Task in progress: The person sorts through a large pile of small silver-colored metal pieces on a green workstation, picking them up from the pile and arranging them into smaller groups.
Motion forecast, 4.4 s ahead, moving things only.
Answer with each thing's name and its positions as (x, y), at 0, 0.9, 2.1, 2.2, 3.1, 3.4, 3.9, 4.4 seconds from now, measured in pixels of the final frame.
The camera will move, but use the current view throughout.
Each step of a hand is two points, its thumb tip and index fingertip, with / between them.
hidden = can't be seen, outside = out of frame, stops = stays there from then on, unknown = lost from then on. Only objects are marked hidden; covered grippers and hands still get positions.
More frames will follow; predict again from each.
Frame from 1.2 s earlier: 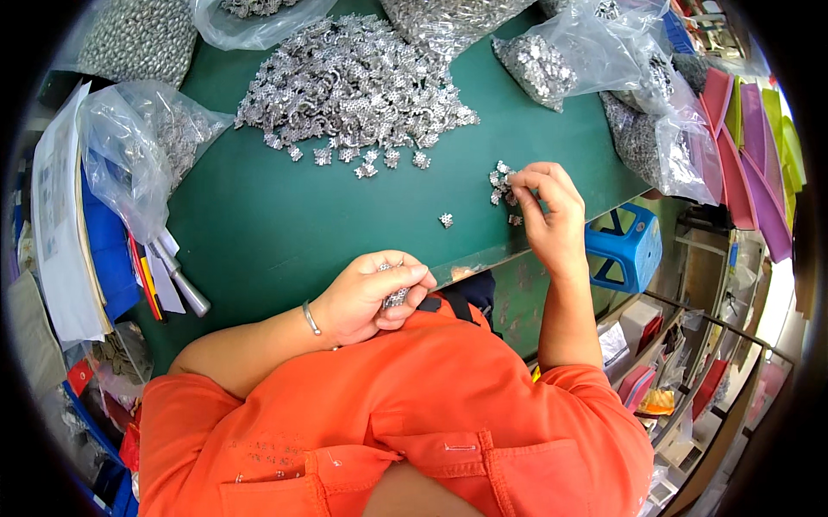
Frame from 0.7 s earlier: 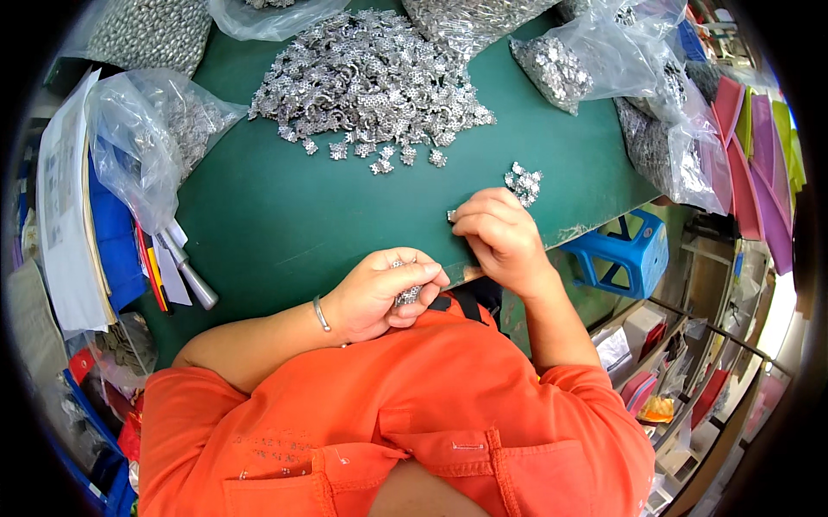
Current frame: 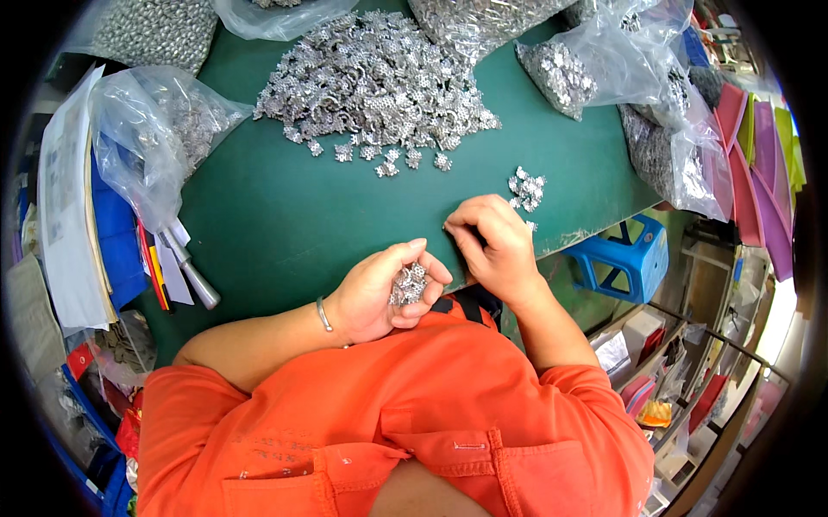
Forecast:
handful of small silver metal pieces: (409, 284) (416, 291) (412, 284) (415, 287) (419, 293) (425, 307) (422, 303) (416, 301)
small silver metal piece: hidden (439, 185) (451, 178) (447, 225) hidden hidden hidden hidden
small silver metal piece: hidden (434, 157) (434, 157) (434, 157) (438, 245) hidden hidden hidden
small silver metal piece: hidden hidden hidden (403, 243) (403, 243) (406, 240) (416, 222) (537, 189)
small silver metal piece: (442, 162) (459, 169) hidden hidden hidden hidden hidden hidden
left hand: (414, 240)/(442, 280) (429, 258)/(449, 274) (424, 251)/(448, 262) (426, 249)/(454, 266) (429, 252)/(459, 282) (442, 280)/(463, 299) (438, 275)/(460, 293) (432, 271)/(453, 289)
right hand: (455, 225)/(460, 222) (467, 173)/(465, 166) (459, 185)/(460, 174) (456, 209)/(455, 199) (449, 221)/(448, 216) (419, 236)/(418, 229) (421, 230)/(419, 214) (538, 195)/(548, 183)

